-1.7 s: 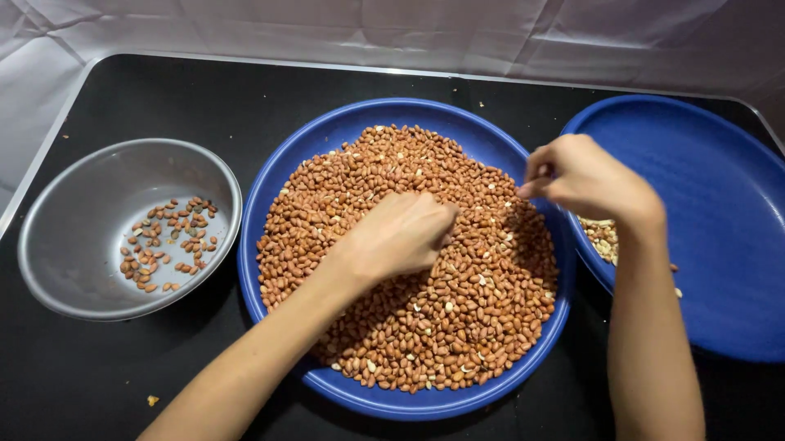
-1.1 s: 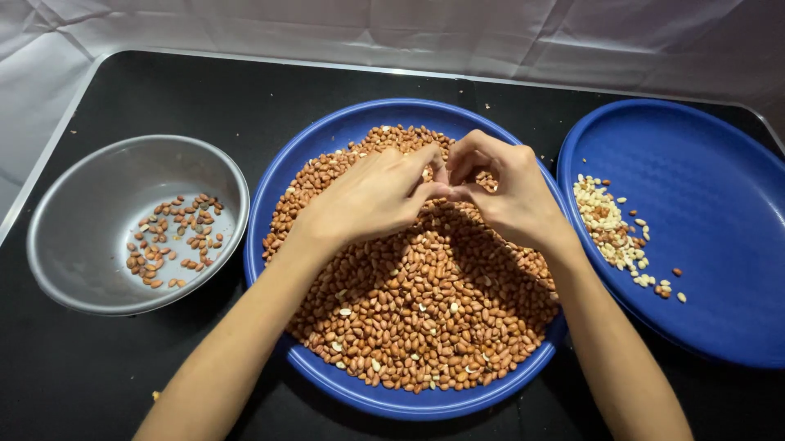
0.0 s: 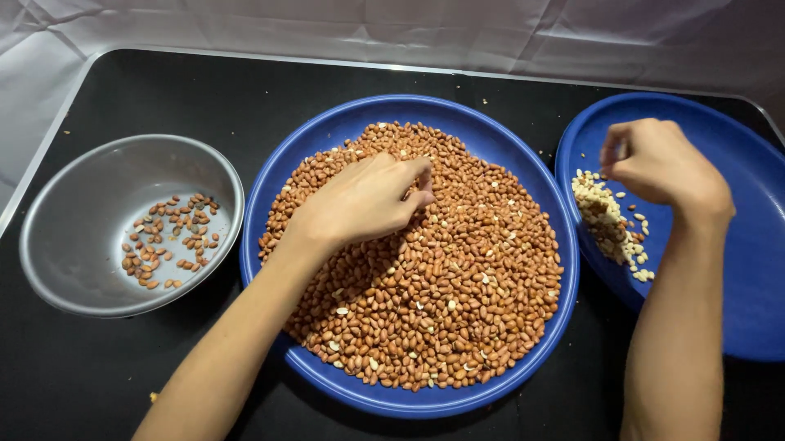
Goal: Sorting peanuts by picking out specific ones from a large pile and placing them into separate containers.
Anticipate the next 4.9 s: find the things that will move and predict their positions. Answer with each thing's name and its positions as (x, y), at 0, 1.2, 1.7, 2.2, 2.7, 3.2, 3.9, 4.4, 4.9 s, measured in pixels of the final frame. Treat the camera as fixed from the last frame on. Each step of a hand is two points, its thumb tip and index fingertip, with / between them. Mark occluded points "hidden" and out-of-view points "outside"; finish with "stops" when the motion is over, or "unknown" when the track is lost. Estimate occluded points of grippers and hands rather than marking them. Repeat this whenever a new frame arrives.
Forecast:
left hand: (426, 195)/(417, 194) (393, 219)/(388, 227) (414, 219)/(409, 218) (422, 237)/(414, 236) (403, 197)/(397, 204) (390, 206)/(378, 215) (344, 197)/(323, 197) (348, 207)/(328, 202) (349, 208)/(331, 201)
right hand: (625, 172)/(607, 178) (445, 233)/(445, 227) (451, 229)/(446, 230) (460, 230)/(447, 222) (462, 209)/(460, 205) (460, 238)/(462, 236) (467, 223)/(462, 225) (461, 222)/(461, 224) (477, 219)/(471, 222)

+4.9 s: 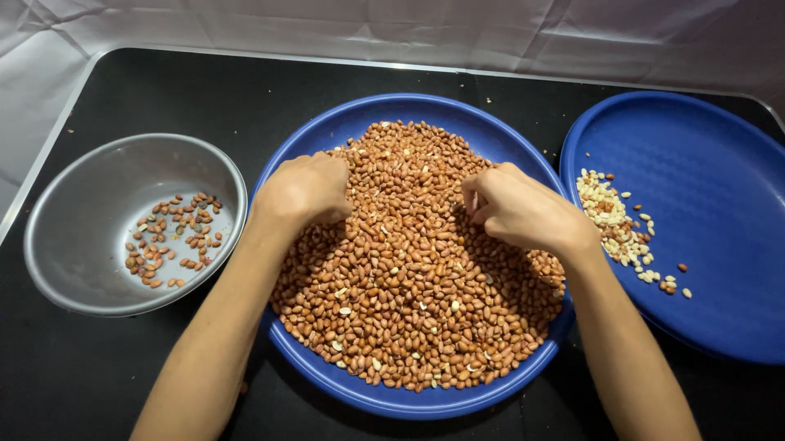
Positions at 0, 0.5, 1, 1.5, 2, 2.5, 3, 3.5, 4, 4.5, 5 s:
pale peanut: hidden hidden hidden hidden hidden hidden hidden hidden (446, 169) (490, 159) hidden
left hand: (351, 206)/(333, 200) (352, 210)/(333, 203) (350, 200)/(334, 203) (378, 200)/(370, 205) (418, 219)/(413, 203) (409, 214)/(407, 207) (399, 206)/(401, 210) (424, 181)/(421, 184) (441, 171)/(440, 166) (432, 171)/(427, 171) (432, 174)/(425, 177)
right hand: (480, 217)/(474, 220) (524, 201)/(518, 203) (520, 205)/(521, 200) (479, 212)/(472, 220) (452, 230)/(442, 232) (471, 198)/(459, 216) (552, 193)/(531, 193) (626, 151)/(598, 153) (447, 178)/(442, 168) (502, 168)/(491, 162) (638, 160)/(596, 146)

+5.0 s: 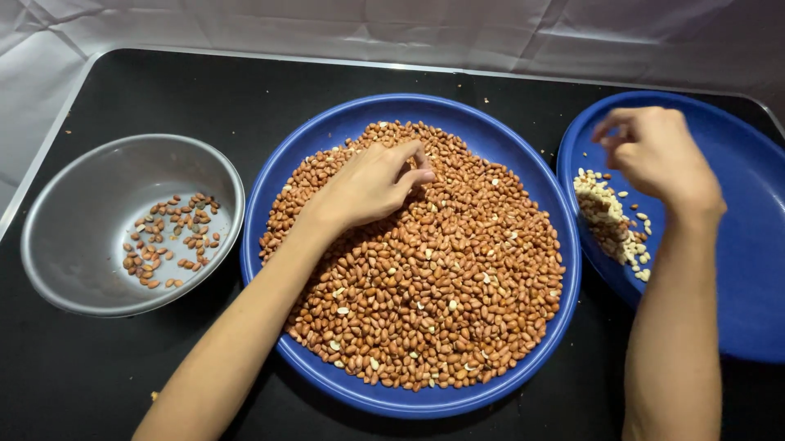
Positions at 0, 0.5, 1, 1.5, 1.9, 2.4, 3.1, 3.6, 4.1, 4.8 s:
pale peanut: hidden (437, 165) (460, 165) (592, 147) hidden hidden hidden hidden hidden hidden
left hand: (430, 175)/(423, 178) (443, 171)/(429, 175) (428, 163)/(425, 158) (417, 171)/(417, 167) (412, 171)/(402, 166) (411, 169)/(405, 176) (401, 155)/(409, 160) (411, 158)/(397, 185) (414, 157)/(404, 180) (444, 158)/(430, 185)
right hand: (635, 161)/(594, 147) (447, 186)/(434, 178) (462, 170)/(455, 168) (595, 154)/(594, 157) (595, 171)/(562, 172) (452, 209)/(444, 208) (468, 209)/(461, 205) (555, 176)/(549, 174) (518, 174)/(509, 163) (425, 185)/(427, 177)

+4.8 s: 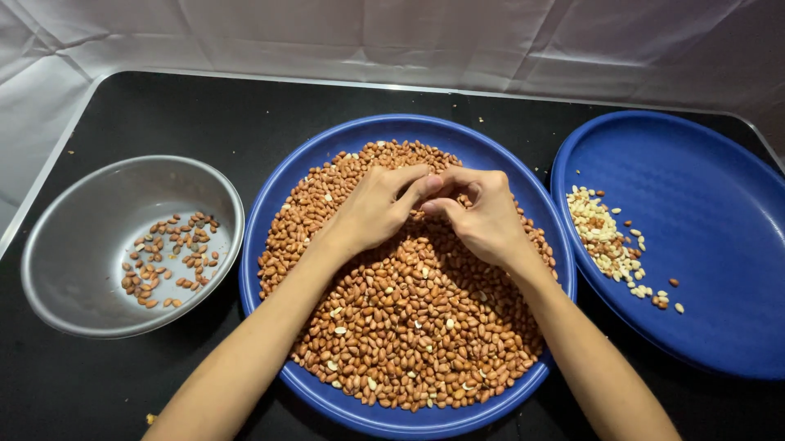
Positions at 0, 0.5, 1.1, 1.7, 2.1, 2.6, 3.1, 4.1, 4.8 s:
pale peanut: hidden (436, 196) (583, 190) hidden hidden hidden hidden hidden hidden
left hand: (439, 178)/(425, 203) (405, 183)/(413, 198) (398, 190)/(408, 193) (394, 199)/(401, 187) (398, 200)/(399, 195) (404, 188)/(409, 179) (407, 192)/(405, 190) (408, 203)/(412, 190) (408, 182)/(385, 196)
right hand: (420, 203)/(422, 195) (431, 197)/(430, 200) (595, 192)/(589, 194) (467, 232)/(465, 224) (459, 229)/(460, 229) (467, 216)/(469, 219) (607, 183)/(598, 186) (501, 205)/(495, 200) (491, 200)/(486, 200)

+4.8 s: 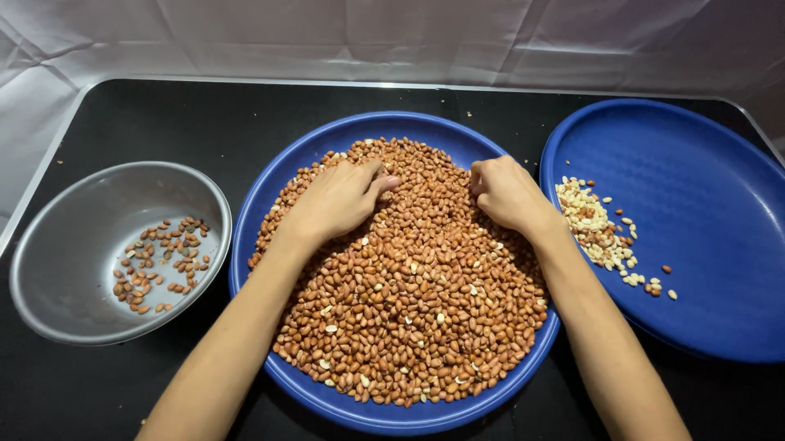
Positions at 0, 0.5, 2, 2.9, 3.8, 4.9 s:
left hand: (394, 178)/(373, 193) (376, 180)/(376, 183) (316, 176)/(319, 186) (319, 194)/(323, 197) (317, 197)/(320, 200) (351, 198)/(343, 193)
right hand: (481, 194)/(477, 193) (477, 185)/(472, 187) (476, 185)/(471, 193) (473, 186)/(470, 192) (472, 184)/(470, 193) (503, 179)/(474, 177)

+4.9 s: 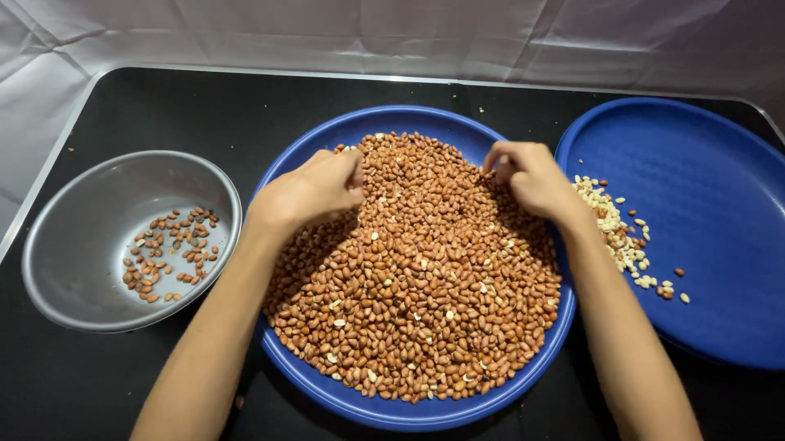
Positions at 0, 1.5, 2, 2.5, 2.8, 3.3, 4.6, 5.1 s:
pale peanut: hidden (434, 183) (597, 159) hidden hidden hidden hidden hidden
left hand: (362, 192)/(353, 187) (431, 175)/(430, 174) (414, 168)/(407, 192) (424, 164)/(408, 197) (406, 172)/(415, 188) (438, 182)/(419, 192) (411, 198)/(417, 184) (378, 195)/(377, 187)
right hand: (515, 177)/(486, 174) (434, 188)/(430, 183) (595, 156)/(598, 170) (489, 176)/(485, 181) (421, 196)/(422, 189) (430, 191)/(421, 183) (514, 197)/(499, 196) (506, 199)/(500, 192)

